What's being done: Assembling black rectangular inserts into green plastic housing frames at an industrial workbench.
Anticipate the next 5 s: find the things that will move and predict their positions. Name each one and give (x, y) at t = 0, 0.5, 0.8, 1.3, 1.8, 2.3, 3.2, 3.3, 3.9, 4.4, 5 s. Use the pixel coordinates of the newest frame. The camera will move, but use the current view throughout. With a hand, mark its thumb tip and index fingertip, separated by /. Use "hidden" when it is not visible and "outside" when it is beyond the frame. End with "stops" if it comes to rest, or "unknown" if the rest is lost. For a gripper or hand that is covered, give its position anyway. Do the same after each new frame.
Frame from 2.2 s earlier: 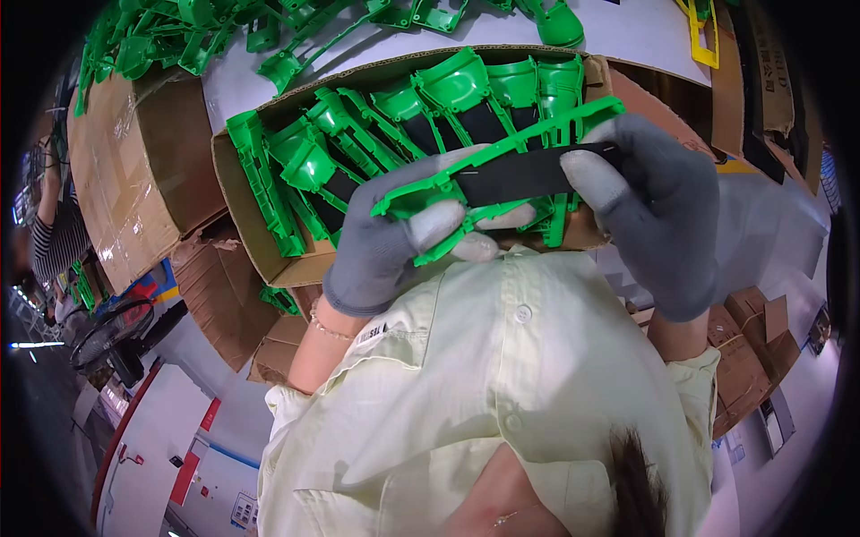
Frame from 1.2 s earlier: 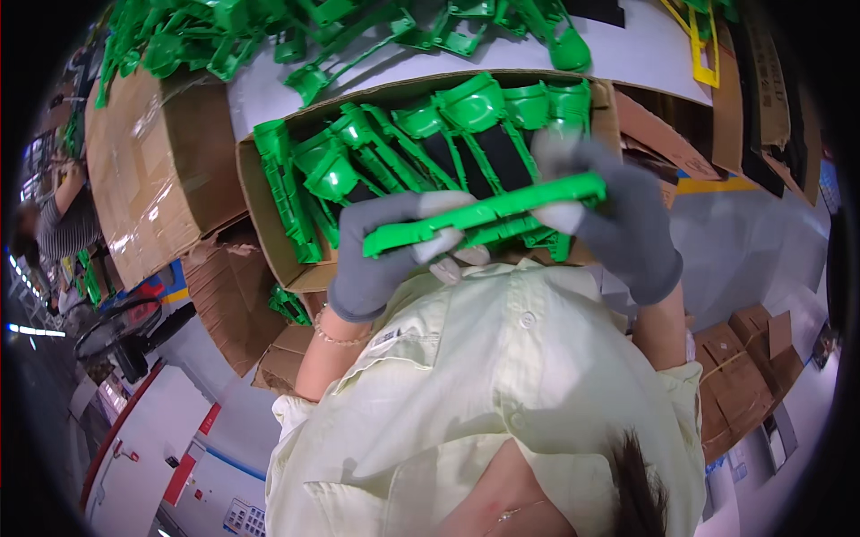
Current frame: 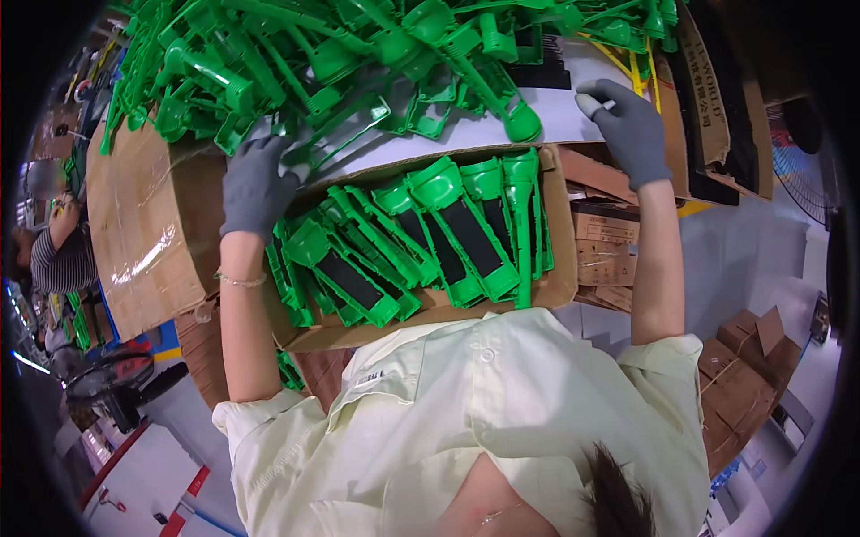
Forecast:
green plastic housing frame: (336, 134) (344, 129) (414, 183) (452, 223) (446, 241) (373, 277) (359, 267) stops
black rectangular insert: (540, 78) (542, 87) (524, 154) (478, 213) (464, 238) (388, 278) (365, 283) stops
green plastic housing frame: (486, 83) (486, 83) (486, 83) (486, 83) (486, 83) (486, 83) (513, 57) (537, 66) (304, 388) (351, 402) (329, 410)
left hand: (299, 166)/(289, 141) (294, 173)/(297, 150) (367, 211)/(376, 182) (408, 231)/(419, 204) (426, 248)/(428, 228) (345, 269)/(330, 233) (431, 132)/(426, 115) (432, 127)/(428, 112) (268, 353)/(272, 360) (349, 359)/(349, 343) (352, 371)/(353, 350)
right hand: (580, 99)/(585, 89) (564, 104)/(573, 86) (566, 153)/(560, 138) (512, 206)/(511, 189) (508, 209)/(520, 180) (464, 289)/(467, 257) (497, 136)/(506, 93) (497, 144)/(497, 95) (592, 88)/(596, 67) (552, 77)/(547, 43) (579, 87)/(575, 60)

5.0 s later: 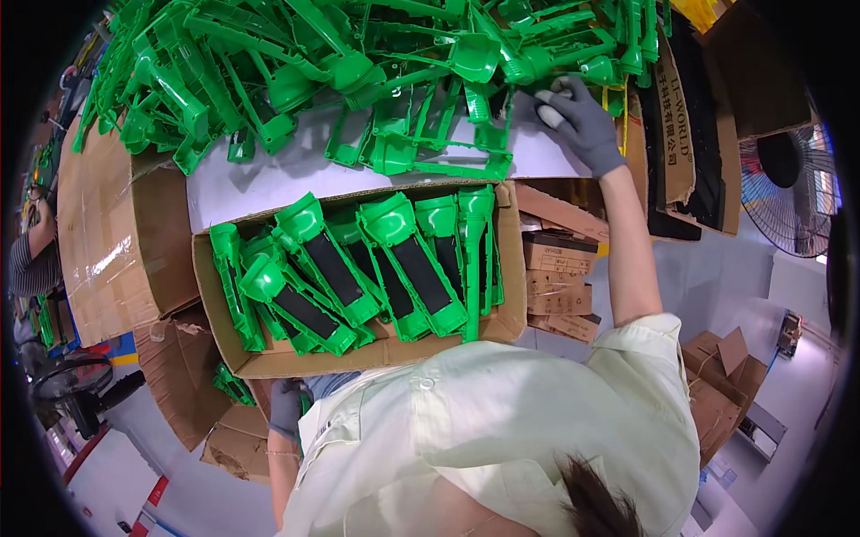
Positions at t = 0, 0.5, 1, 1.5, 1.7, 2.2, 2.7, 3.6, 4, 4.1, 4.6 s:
green plastic housing frame: (280, 434) (250, 446) (348, 238) (433, 225) (431, 232) (432, 233) (436, 241) (423, 264) (429, 270) (430, 273) (424, 268)
black rectangular insert: (527, 107) (527, 107) (552, 137) (460, 229) (458, 237) (456, 240) (460, 247) (458, 266) (451, 272) stops
left hand: (302, 394)/(303, 374) (205, 422)/(210, 403) (274, 266)/(280, 224) (387, 228)/(399, 204) (387, 234)/(400, 211) (385, 237)/(395, 211) (390, 245)/(403, 216) (385, 272)/(395, 238) (393, 285)/(406, 253) (390, 285)/(405, 254) (381, 274)/(393, 245)
right hand: (540, 120)/(538, 93) (534, 139)/(542, 110) (552, 152)/(561, 136) (498, 223)/(499, 195) (489, 229)/(490, 210) (487, 230)/(488, 211) (493, 234)/(496, 216) (491, 256)/(494, 238) (485, 265)/(490, 249) stops

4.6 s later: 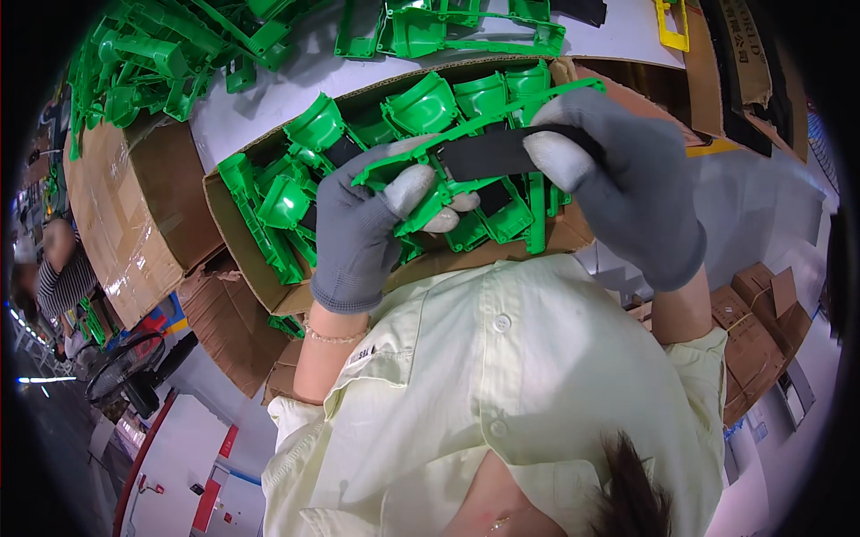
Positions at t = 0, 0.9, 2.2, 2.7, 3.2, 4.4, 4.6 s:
green plastic housing frame: (473, 150) (474, 221) (361, 212) (361, 212) (361, 212) hidden hidden
black rectangular insert: (508, 152) hidden (374, 218) (374, 218) (374, 218) hidden hidden
green plastic housing frame: (476, 34) (476, 34) (475, 29) (450, 80) (471, 135) (408, 235) (333, 213)
black rectangular insert: hidden hidden outside (661, 82) (515, 131) (419, 236) (339, 224)
left hand: (418, 171)/(431, 135) (428, 238)/(433, 205) (405, 26)/outside (384, 120)/(392, 84) (413, 163)/(421, 129) (375, 238)/(360, 184) (313, 203)/(278, 129)
right hand: (550, 146)/(553, 128) (535, 181)/(580, 106) (558, 15)/outside (660, 66)/(659, 51) (542, 109)/(543, 91) (481, 239)/(486, 212) (493, 220)/(497, 173)

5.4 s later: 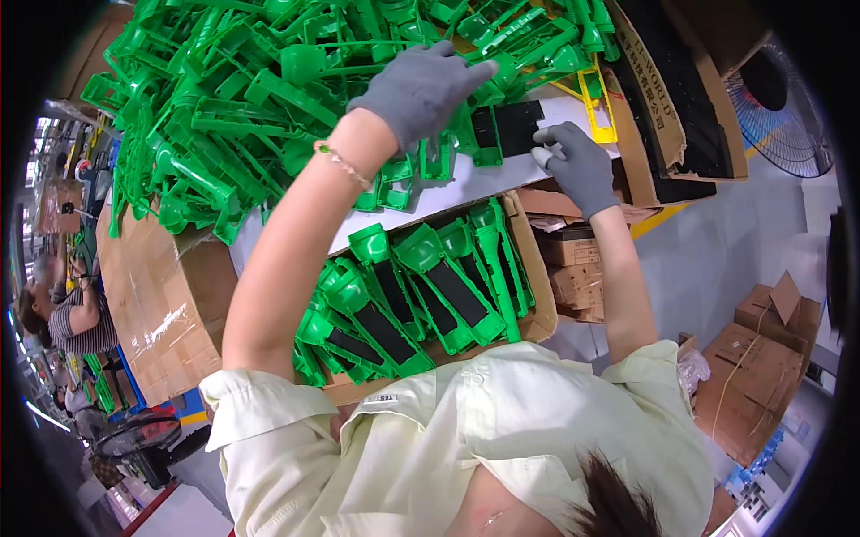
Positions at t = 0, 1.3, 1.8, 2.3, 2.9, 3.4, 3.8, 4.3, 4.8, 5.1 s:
green plastic housing frame: (490, 74) (424, 265) (448, 278) (457, 288) (315, 366) (330, 353) stops
black rectangular insert: (519, 132) (505, 223) (471, 270) (464, 289) (324, 366) (337, 358) stops
green plastic housing frame: hidden hidden hidden hidden hidden hidden hidden (231, 140) (385, 242) (422, 259)
black rectangular insert: hidden hidden hidden hidden hidden (520, 137) (521, 131) (530, 128) (456, 235) (447, 254)
left hand: (437, 96)/(481, 75) (389, 282)/(397, 257) (417, 291)/(426, 265) (434, 305)/(436, 278) (293, 367)/(289, 353) (360, 193)/(333, 145) (369, 161)/(343, 107) (242, 175)/(224, 155) (354, 269)/(358, 237) (388, 280)/(393, 251)
right hand: (536, 151)/(540, 137) (524, 209)/(518, 192) (485, 258)/(486, 246) (503, 256)/(519, 210) (477, 309)/(469, 261) (544, 151)/(545, 131) (515, 154)/(511, 133) (550, 126)/(561, 110) (490, 200)/(485, 183) (463, 239)/(463, 225)

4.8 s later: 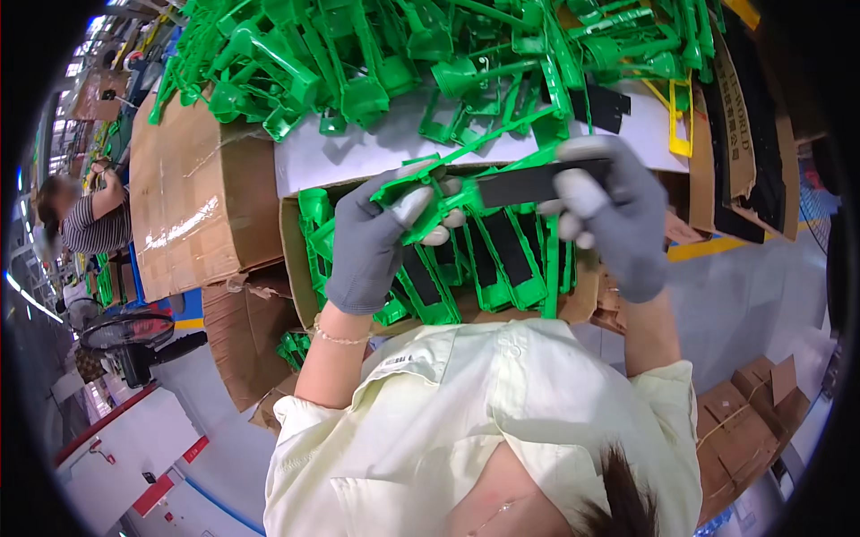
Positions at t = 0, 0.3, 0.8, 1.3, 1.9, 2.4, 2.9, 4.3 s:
green plastic housing frame: (464, 168) (493, 199) (503, 214) (484, 248) (285, 271) (324, 254) (320, 275) (320, 275)
black rectangular insert: (537, 183) (521, 200) (523, 215) (496, 248) (293, 270) (329, 263) (325, 275) (325, 275)
black rectangular insert: hidden hidden hidden hidden hidden hidden (600, 115) (560, 190)
left hand: (417, 191)/(427, 162) (449, 213)/(459, 186) (470, 225)/(475, 201) (464, 255)/(466, 233) (264, 261)/(264, 241) (297, 237)/(312, 183) (294, 230)/(294, 181) (451, 188)/(463, 166)
right hand: (577, 160)/(572, 144) (538, 192)/(540, 179) (541, 208)/(548, 201) (540, 240)/(542, 219) (468, 265)/(464, 222) (383, 267)/(370, 209) (406, 302)/(378, 236) (599, 185)/(595, 169)

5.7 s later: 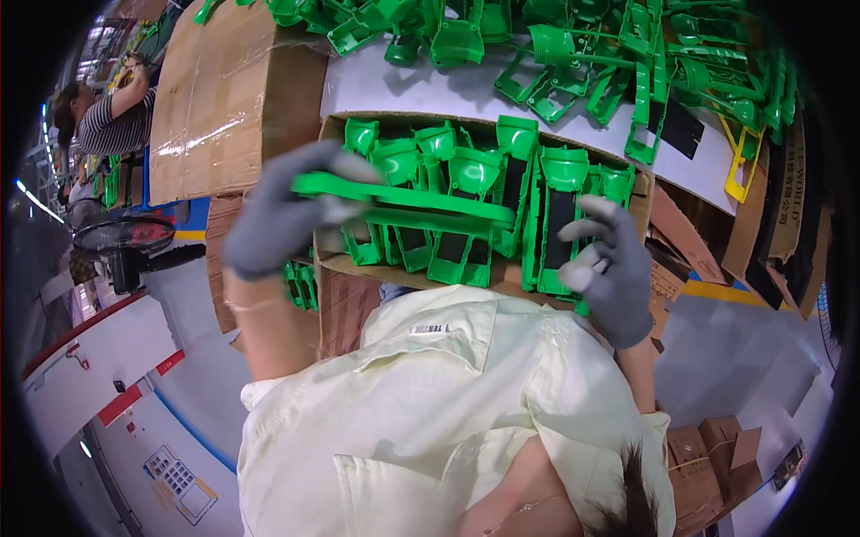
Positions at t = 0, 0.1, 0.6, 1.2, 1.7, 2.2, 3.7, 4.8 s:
green plastic housing frame: (403, 204) (331, 206) (411, 203) stops
black rectangular insert: (410, 208) (336, 209) (414, 214) stops
green plastic housing frame: hidden hidden outside outside (466, 82) (560, 157) (519, 245) (555, 219)
black rectangular insert: hidden hidden (684, 132) (684, 132) (680, 127) (630, 183) (529, 253) (558, 232)
left hand: (359, 205)/(368, 185) (299, 202)/(305, 185) (319, 0)/outside (261, 14)/outside (380, 114)/(420, 112) (511, 171)/(522, 144) (498, 244)/(503, 224) (488, 90)/(537, 79)
right hand: (569, 263)/(581, 210) (580, 249)/(595, 195) (661, 185)/(668, 164) (680, 154)/(689, 136) (663, 147)/(672, 128) (639, 191)/(633, 166) (568, 250)/(578, 241) (671, 151)/(679, 134)

